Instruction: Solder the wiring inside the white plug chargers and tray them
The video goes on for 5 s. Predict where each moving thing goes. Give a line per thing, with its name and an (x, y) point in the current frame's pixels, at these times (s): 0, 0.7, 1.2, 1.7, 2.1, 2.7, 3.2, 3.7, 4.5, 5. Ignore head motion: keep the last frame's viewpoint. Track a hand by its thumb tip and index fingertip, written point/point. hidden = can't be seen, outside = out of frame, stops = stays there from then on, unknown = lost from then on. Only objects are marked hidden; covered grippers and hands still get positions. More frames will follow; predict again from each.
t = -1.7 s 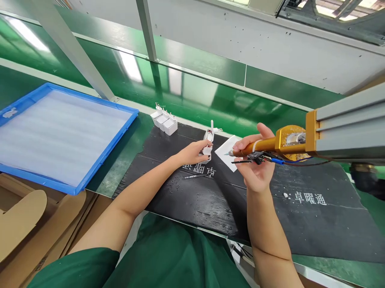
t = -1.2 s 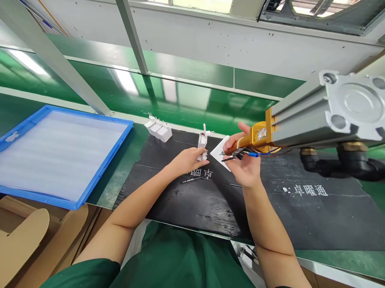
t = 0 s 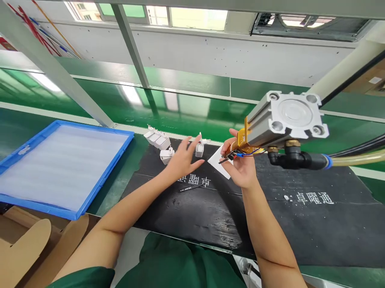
gold pneumatic dispensing tool: (245, 139) (236, 149) (249, 152) (254, 148) (251, 148) (252, 162) (258, 159) (253, 141) (253, 139) (250, 139)
white plug charger: (199, 149) (201, 153) (205, 161) (205, 163) (205, 162) (207, 169) (207, 169) (198, 158) (199, 157) (200, 161)
left hand: (200, 159)/(198, 136) (204, 160)/(199, 149) (208, 168)/(208, 156) (208, 170)/(210, 157) (208, 169)/(209, 158) (216, 177)/(215, 164) (216, 178)/(214, 165) (203, 158)/(204, 152) (203, 160)/(204, 152) (202, 163)/(205, 153)
right hand: (218, 159)/(223, 149) (216, 161)/(227, 133) (210, 173)/(222, 138) (212, 160)/(223, 136) (209, 167)/(223, 138) (207, 173)/(219, 146) (209, 175)/(226, 145) (215, 162)/(224, 140) (218, 157)/(227, 136) (218, 158)/(223, 141)

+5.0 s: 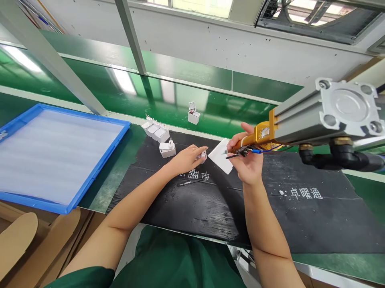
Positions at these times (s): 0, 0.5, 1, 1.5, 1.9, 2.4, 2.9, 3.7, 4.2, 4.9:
gold pneumatic dispensing tool: (265, 135) (260, 135) (257, 134) (252, 134) (247, 135) (251, 134) (261, 147) (272, 149) (275, 166) hidden
white plug charger: (167, 149) (167, 149) (155, 137) (156, 139) (157, 141) stops
white plug charger: (202, 155) (204, 155) (168, 143) stops
white plug charger: (194, 115) (194, 115) (194, 115) (172, 108) (200, 109) (205, 153) (203, 159) (200, 160) (204, 167) (203, 168)
left hand: (204, 158)/(208, 148) (206, 161)/(205, 151) (174, 148)/(168, 131) (184, 104)/(172, 90) (190, 120)/(194, 100) (202, 163)/(202, 141) (207, 165)/(207, 158) (210, 167)/(207, 161) (215, 174)/(216, 161) (216, 175)/(216, 163)
right hand: (227, 154)/(234, 136) (226, 153)/(234, 145) (227, 152)/(235, 138) (228, 152)/(234, 139) (228, 153)/(226, 153) (228, 153)/(232, 146) (223, 170)/(230, 142) (218, 166)/(234, 139) (212, 180)/(227, 144) unknown

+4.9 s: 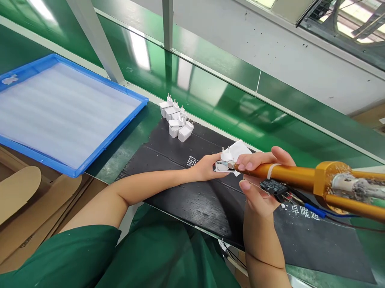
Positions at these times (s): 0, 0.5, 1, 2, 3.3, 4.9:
gold pneumatic dispensing tool: hidden hidden (327, 151) (321, 149) (311, 148) (321, 168)
white plug charger: (223, 165) (221, 159) (218, 158) (215, 146) (212, 150) (196, 135)
left hand: (230, 174)/(230, 162) (224, 167)/(226, 156) (223, 158)/(223, 152) (218, 151)/(220, 138) (217, 156)/(217, 150) (245, 150)/(254, 127)

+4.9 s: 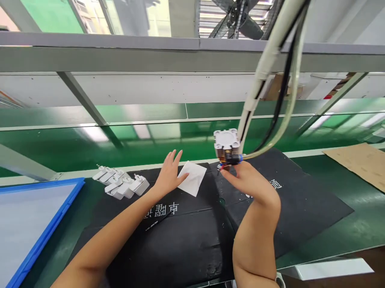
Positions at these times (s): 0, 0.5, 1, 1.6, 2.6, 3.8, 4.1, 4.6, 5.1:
gold pneumatic dispensing tool: (225, 158) (217, 170) (216, 159) (188, 156) (173, 171) (155, 186) (147, 194) (147, 192) (168, 169)
white plug charger: hidden hidden (179, 168) (160, 190) (163, 192) (166, 196) (163, 198) (166, 197) (160, 191)
right hand: (224, 169)/(220, 171) (216, 180)/(210, 179) (213, 169)/(208, 170) (182, 172)/(180, 165) (158, 190)/(167, 159) (147, 207)/(149, 176) (144, 209)/(140, 182) (143, 211)/(143, 178) (162, 185)/(163, 161)

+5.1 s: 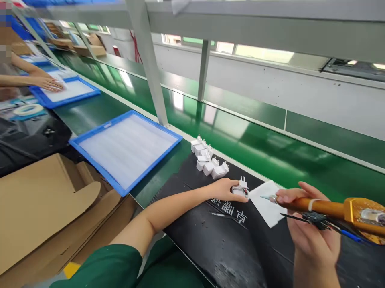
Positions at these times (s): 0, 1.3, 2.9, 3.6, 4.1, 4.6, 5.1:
gold pneumatic dispensing tool: (362, 216) (343, 190) (368, 226) stops
white plug charger: (240, 190) (236, 190) (226, 184) stops
left hand: (247, 201)/(245, 192) (245, 196)/(243, 187) (202, 170)/(198, 148) (155, 171)/(156, 159) (153, 182)/(155, 172) (148, 173)/(150, 162) (144, 165)/(147, 157)
right hand: (298, 210)/(303, 182) (315, 198)/(314, 190) (275, 203)/(272, 191) (200, 156)/(194, 141) (198, 151)/(195, 142) (197, 150)/(194, 138) (195, 149)/(196, 132)

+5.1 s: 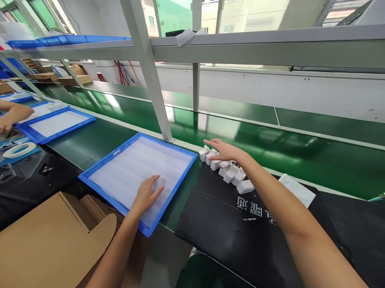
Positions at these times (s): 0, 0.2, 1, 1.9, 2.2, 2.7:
row of white plug chargers: (224, 168) (224, 168) (227, 168) (211, 150) (173, 149) (152, 141)
left hand: (161, 185)/(160, 176) (173, 171)/(169, 158) (213, 158)/(207, 154) (191, 142)/(188, 142) (154, 145)/(154, 147) unknown
right hand: (210, 158)/(206, 141) (245, 166)/(243, 151) (235, 181)/(242, 168) (218, 156)/(225, 147) (180, 156)/(186, 146) (156, 149)/(163, 140)

